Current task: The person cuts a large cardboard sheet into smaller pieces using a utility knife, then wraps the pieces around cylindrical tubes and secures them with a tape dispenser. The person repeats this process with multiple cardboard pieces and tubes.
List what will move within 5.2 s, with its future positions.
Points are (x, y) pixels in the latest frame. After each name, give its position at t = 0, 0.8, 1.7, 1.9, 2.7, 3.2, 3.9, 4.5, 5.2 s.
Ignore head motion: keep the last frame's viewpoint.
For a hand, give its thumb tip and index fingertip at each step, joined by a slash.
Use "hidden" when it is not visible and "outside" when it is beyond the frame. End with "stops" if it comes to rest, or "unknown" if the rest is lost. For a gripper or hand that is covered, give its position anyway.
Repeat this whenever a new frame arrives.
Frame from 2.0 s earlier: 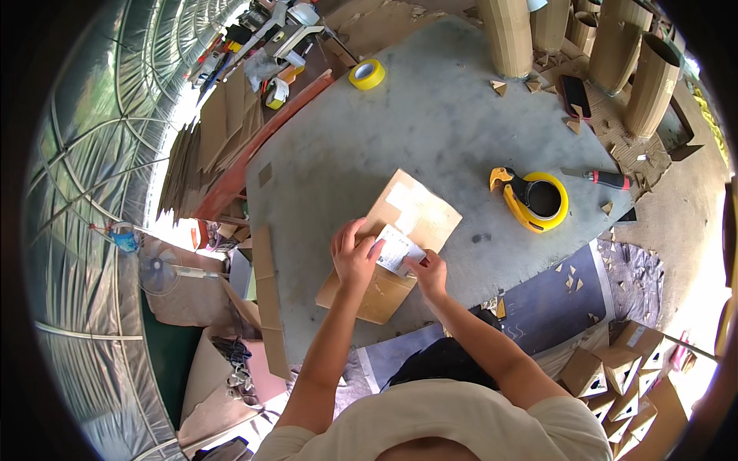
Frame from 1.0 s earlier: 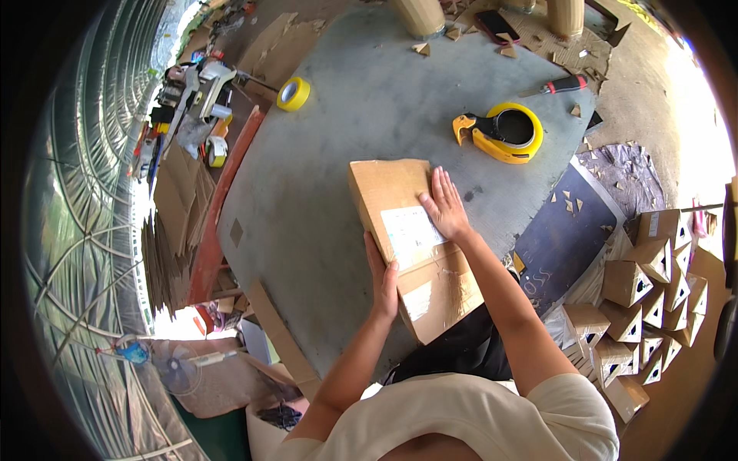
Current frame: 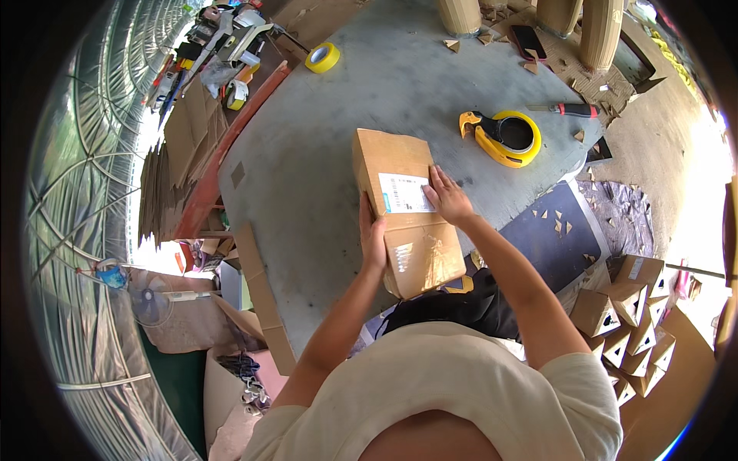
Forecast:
triangular cardboard box: (408, 214) (458, 257) (510, 400) (517, 390) (551, 345) hidden hidden hidden hidden
white shipping label: (407, 194) (442, 204) hidden hidden hidden hidden hidden hidden hidden
narrow cardboard strip: (263, 297) (263, 297) (263, 297) (263, 297) (263, 297) (263, 297) (263, 297) (263, 315) (315, 227)
left hand: (381, 217)/(365, 191) (384, 187)/(394, 179) outside (602, 401)/(593, 401) (602, 320)/(602, 319) (519, 169)/(503, 152) (510, 181)/(476, 169) (310, 363)/(321, 368) (375, 287)/(370, 278)
right hand: (424, 189)/(429, 167) (456, 322)/(483, 315) (509, 410)/(505, 414) (510, 397)/(510, 400) (531, 347)/(531, 343) (605, 164)/(601, 155) (575, 108)/(563, 89) (477, 238)/(461, 238) (345, 226)/(345, 216)

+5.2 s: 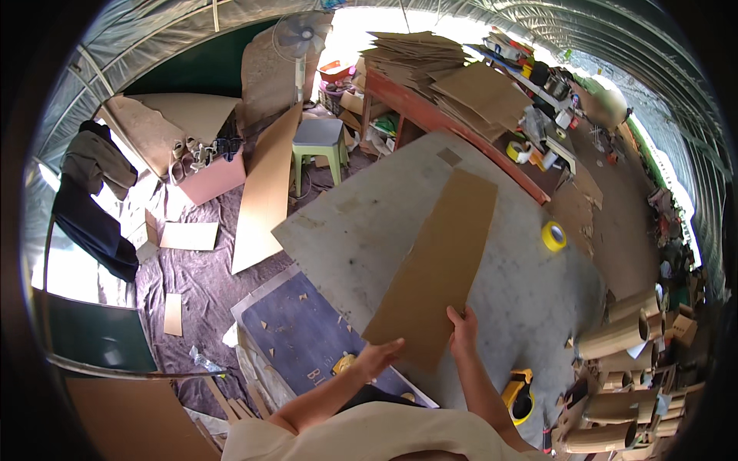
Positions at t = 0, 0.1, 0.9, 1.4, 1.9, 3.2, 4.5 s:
narrow cardboard strip: (438, 271) (457, 277) (428, 138) (354, 194) (354, 194) hidden hidden
large creased cardboard sheet: (265, 190) (265, 190) (265, 190) (265, 190) (265, 188) (391, 222) (455, 285)
yellow tape dispenser: (519, 398) (519, 398) (519, 398) (519, 398) (519, 398) (519, 398) (521, 417)
left hand: (405, 343)/(405, 333) (412, 345)/(412, 334) (259, 315)/(264, 314) (230, 289)/(234, 293) (185, 298)/(187, 305) (314, 287)/(327, 287) (417, 331)/(404, 315)
right hand: (451, 307)/(454, 302) (463, 322)/(466, 314) (412, 203)/(406, 203) (317, 130)/(314, 133) (293, 262)/(315, 266) (471, 363)/(464, 354) (494, 420)/(499, 416)

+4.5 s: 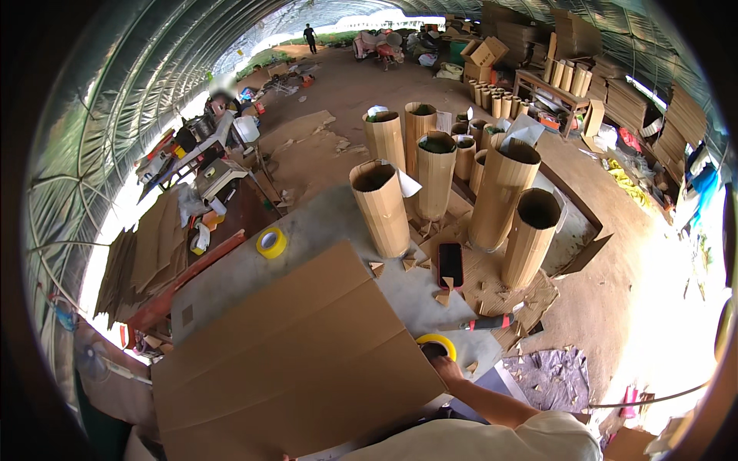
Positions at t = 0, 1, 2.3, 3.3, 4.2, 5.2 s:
large creased cardboard sheet: (288, 360) (296, 371) (301, 360) (301, 360) (301, 360) (268, 361)
yellow tape dispenser: (436, 350) hidden (458, 321) stops
red and black utility knife: (487, 323) (487, 323) (487, 323) (487, 323) (490, 318) (284, 322)
cardboard tube with paper label: (382, 210) (306, 281) (303, 271) (307, 258) stops
left hand: (291, 431)/(282, 429) (335, 408)/(335, 402) (280, 312)/(276, 309) (275, 312)/(268, 309) (277, 303)/(277, 303) (275, 296)/(269, 297)
right hand: (430, 375)/(430, 367) (290, 286)/(291, 280) (335, 248)/(349, 241) (346, 249)/(349, 245) (492, 325)/(496, 315) (285, 326)/(289, 313)

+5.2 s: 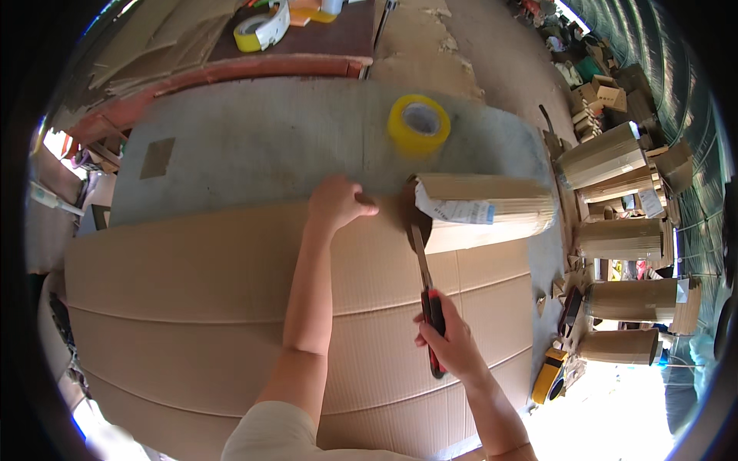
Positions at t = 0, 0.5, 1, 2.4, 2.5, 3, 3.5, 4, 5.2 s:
large creased cardboard sheet: (300, 317) (298, 316) (292, 318) (295, 320) (296, 318) (337, 304) (340, 307) (308, 311) (300, 347)
red and black utility knife: (432, 320) (405, 254) (402, 248) (417, 280) (414, 286) (409, 292) (409, 288) (410, 290) (419, 295)
left hand: (371, 212)/(352, 203) (374, 198)/(359, 203) (373, 194)/(361, 203) (377, 188)/(364, 198) (374, 189)/(360, 196) (365, 195)/(339, 196) (361, 194)/(336, 196) (368, 197)/(338, 202) (374, 201)/(341, 213)
right hand: (425, 323)/(430, 293) (403, 250)/(403, 217) (401, 244)/(401, 213) (406, 267)/(398, 237) (409, 278)/(400, 247) (403, 280)/(394, 238) (404, 283)/(390, 240) (406, 279)/(392, 240) (409, 278)/(398, 256)

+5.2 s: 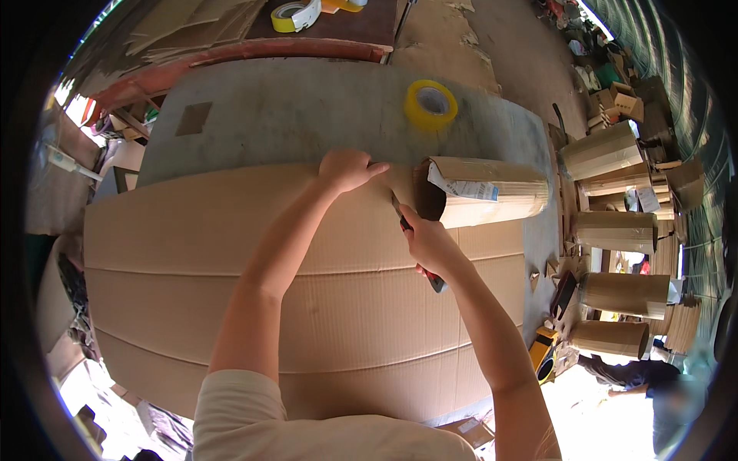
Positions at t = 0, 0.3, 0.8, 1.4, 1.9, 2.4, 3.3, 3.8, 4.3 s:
large creased cardboard sheet: (309, 294) (303, 292) (337, 301) (314, 303) stops
red and black utility knife: (419, 245) (414, 253) (394, 265) (411, 268) stops
right hand: (410, 232)/(403, 214) (406, 239)/(397, 217) (395, 267)/(397, 231) (408, 260)/(405, 235) (405, 262)/(404, 236) (406, 263)/(405, 237) (405, 260)/(403, 236) (405, 260)/(402, 236) (406, 251)/(401, 228)

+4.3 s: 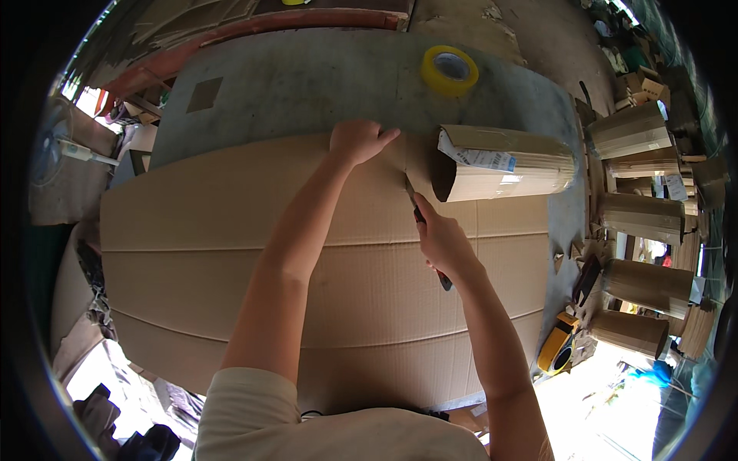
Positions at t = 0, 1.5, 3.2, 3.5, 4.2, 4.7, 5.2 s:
large creased cardboard sheet: (323, 277) (324, 280) (323, 294) (322, 297) (324, 298) (323, 290) (269, 301)
red and black utility knife: (428, 234) (435, 254) (439, 293) (440, 321) (432, 374) (420, 414) outside
left hand: (397, 133)/(368, 148) (403, 125)/(368, 138) (380, 130)/(339, 125) (378, 130)/(338, 123) (366, 120)/(326, 106) (357, 112)/(317, 100) (281, 104)/(268, 90)
right hand: (423, 222)/(420, 197) (427, 238)/(422, 217) (433, 279)/(425, 255) (432, 310)/(425, 286) (427, 373)/(426, 345) (423, 433)/(420, 401) outside/(474, 449)

